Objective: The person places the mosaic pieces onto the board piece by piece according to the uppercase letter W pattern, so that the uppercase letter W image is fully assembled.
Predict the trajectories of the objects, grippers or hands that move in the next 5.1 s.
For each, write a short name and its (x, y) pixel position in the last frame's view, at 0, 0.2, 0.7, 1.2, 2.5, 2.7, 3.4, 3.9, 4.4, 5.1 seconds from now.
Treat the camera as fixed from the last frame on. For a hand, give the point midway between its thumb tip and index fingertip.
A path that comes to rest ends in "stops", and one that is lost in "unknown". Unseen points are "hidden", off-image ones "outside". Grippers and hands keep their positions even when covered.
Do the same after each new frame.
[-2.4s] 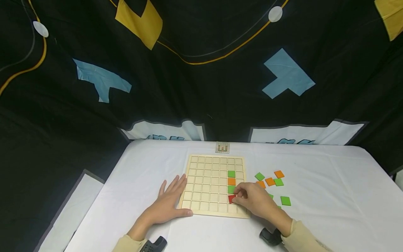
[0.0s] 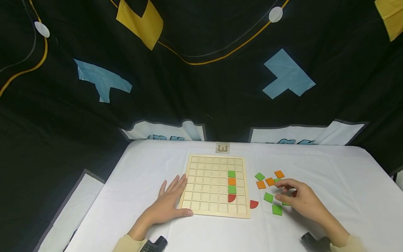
green square tile: (285, 204) (285, 204) (285, 204) (286, 201) (280, 196) (277, 194) (259, 190) (244, 190) (233, 193) (226, 198)
right hand: (268, 190) (274, 192) (280, 197) (281, 200) (276, 195) (273, 195) (255, 190) (240, 191) (229, 193) (221, 197)

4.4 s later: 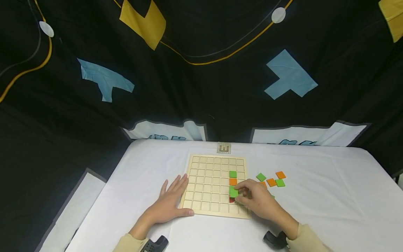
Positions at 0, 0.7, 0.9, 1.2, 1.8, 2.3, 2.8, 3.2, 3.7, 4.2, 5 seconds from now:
green square tile: (234, 193) (227, 198) stops
right hand: (230, 193) (222, 197) (222, 197) (221, 197) (220, 197) (224, 196) (240, 188) (253, 188) (259, 187) stops

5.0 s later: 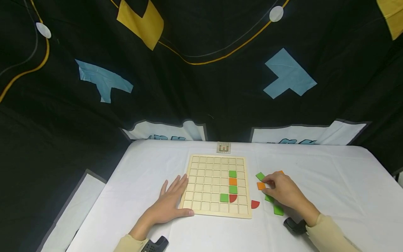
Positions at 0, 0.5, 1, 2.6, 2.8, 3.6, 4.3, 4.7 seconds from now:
orange square tile: (261, 186) (261, 184) (257, 182) (232, 190) (228, 191) (218, 195) (215, 196) (215, 197)
right hand: (257, 186) (257, 184) (253, 183) (228, 190) (224, 192) (214, 195) stops

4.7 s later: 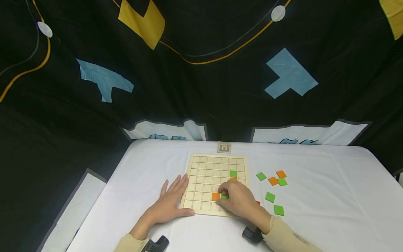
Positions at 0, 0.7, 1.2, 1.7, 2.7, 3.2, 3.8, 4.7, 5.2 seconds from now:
green square tile: (261, 176) (261, 176) (261, 176) (261, 176) (260, 176) (261, 176) (262, 176) (256, 174) (247, 176)
right hand: (213, 197) (214, 195) (231, 186) (249, 182) (258, 174) (257, 175) (256, 176) (251, 174) (242, 176)

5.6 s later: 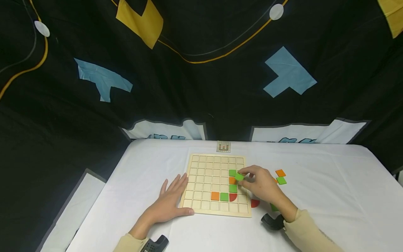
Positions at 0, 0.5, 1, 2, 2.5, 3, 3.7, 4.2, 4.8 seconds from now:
green square tile: (239, 177) (230, 181) (223, 184) (216, 187) stops
right hand: (233, 177) (224, 181) (217, 184) (212, 186) (211, 186) (213, 186) (211, 186) (221, 181) (240, 180)

